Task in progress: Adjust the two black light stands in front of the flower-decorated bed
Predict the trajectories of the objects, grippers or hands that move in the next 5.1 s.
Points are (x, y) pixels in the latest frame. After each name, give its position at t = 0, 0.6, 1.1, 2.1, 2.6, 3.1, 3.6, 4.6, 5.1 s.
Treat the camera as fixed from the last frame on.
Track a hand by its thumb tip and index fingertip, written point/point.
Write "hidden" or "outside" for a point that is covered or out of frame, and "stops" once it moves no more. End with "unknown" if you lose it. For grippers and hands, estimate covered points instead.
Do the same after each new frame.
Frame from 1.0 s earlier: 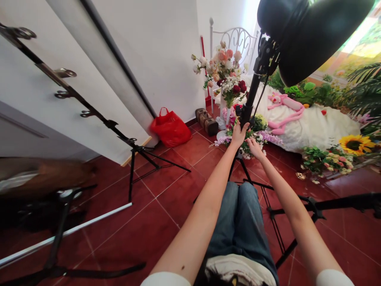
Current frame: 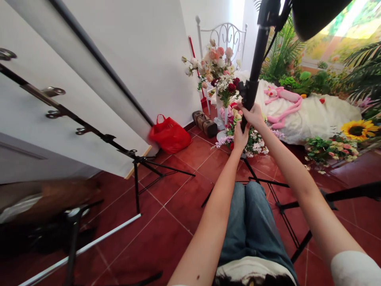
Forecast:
black light stand with dome reflector lamp: (246, 113) (247, 113) (247, 112) (246, 113) (246, 113) (246, 113) (247, 113) (255, 119) (255, 119)
black light stand with LED spotlight: (357, 191) (357, 191) (357, 191) (357, 191) (357, 191) (357, 191) (357, 191) hidden outside
right hand: (235, 102)/(235, 104) (248, 113)/(249, 107) (252, 121)/(250, 121) (246, 121)/(246, 124) unknown

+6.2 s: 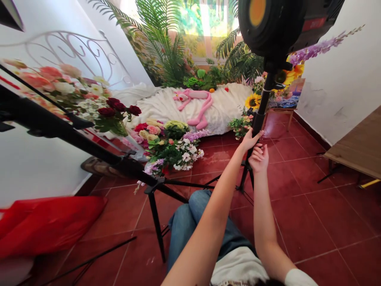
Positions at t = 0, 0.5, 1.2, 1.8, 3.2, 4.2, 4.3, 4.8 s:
black light stand with LED spotlight: (257, 124) (256, 123) (258, 121) (257, 114) (259, 122) stops
right hand: (262, 143)/(262, 146) (255, 147)/(257, 148) (245, 125)/(249, 128) (251, 90)/(254, 97) (260, 138)/(253, 152) (262, 136)/(256, 150) (262, 137)/(257, 152) (258, 142)/(263, 147)

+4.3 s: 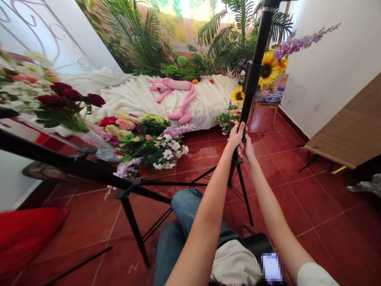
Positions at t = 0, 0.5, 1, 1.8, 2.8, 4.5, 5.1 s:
black light stand with dome reflector lamp: (55, 158) (55, 158) (55, 158) (55, 158) (55, 158) outside outside
black light stand with LED spotlight: (245, 114) (245, 114) (245, 114) (245, 114) (246, 112) (192, 165) (192, 165)
left hand: (244, 120)/(245, 128) (244, 121)/(245, 128) (244, 121)/(246, 128) (244, 120)/(246, 128) (245, 121)/(246, 127) (53, 139)/(61, 148) (54, 141)/(66, 145)
right hand: (248, 130)/(243, 146) (244, 135)/(249, 140) (240, 144)/(247, 140) (242, 141)/(243, 142) (239, 134)/(250, 150) (233, 144)/(237, 154) (75, 147)/(98, 155)

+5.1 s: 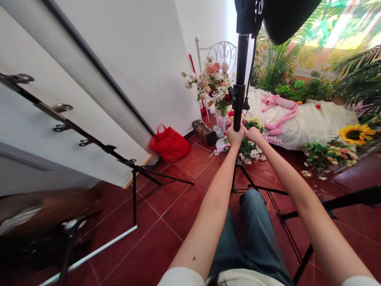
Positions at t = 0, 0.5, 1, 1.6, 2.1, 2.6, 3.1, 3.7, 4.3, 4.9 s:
black light stand with dome reflector lamp: (238, 114) (238, 114) (237, 114) (237, 115) (237, 115) (238, 115) (236, 117) (236, 127) stops
left hand: (241, 124)/(241, 127) (241, 124)/(240, 127) (241, 123)/(241, 128) (241, 123)/(241, 128) (242, 123)/(241, 129) (241, 123)/(241, 129) (244, 124)/(241, 129) (245, 138)/(236, 132) (244, 138)/(235, 137) (244, 139)/(235, 138)

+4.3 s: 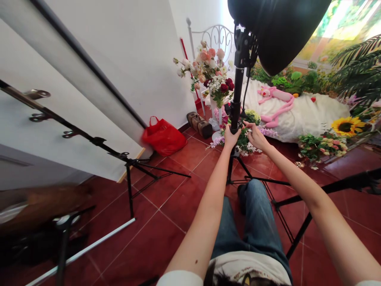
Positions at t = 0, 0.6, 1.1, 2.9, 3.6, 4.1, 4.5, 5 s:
black light stand with LED spotlight: (351, 182) (351, 182) (351, 182) (351, 182) (351, 182) (351, 182) outside outside
left hand: (242, 129)/(233, 128) (241, 130)/(233, 129) (241, 130)/(233, 129) (240, 130)/(233, 128) (241, 129)/(235, 126) (294, 154)/(289, 148) outside/(377, 170) outside/(380, 174)
right hand: (247, 134)/(244, 128) (242, 121)/(241, 120) (237, 121)/(240, 118) (239, 120)/(242, 127) (307, 201)/(304, 200) (341, 206)/(331, 204) outside/(370, 200) outside/(377, 199)

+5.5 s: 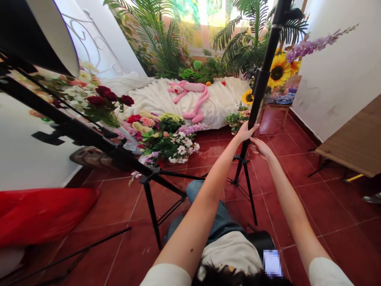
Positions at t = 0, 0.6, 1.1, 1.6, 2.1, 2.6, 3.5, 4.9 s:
right hand: (247, 138)/(255, 143) (253, 97)/(270, 72) (252, 89)/(252, 80) (246, 107)/(244, 104) (252, 132)/(253, 125) (249, 139)/(253, 145) (251, 134)/(259, 144) (245, 137)/(257, 147)

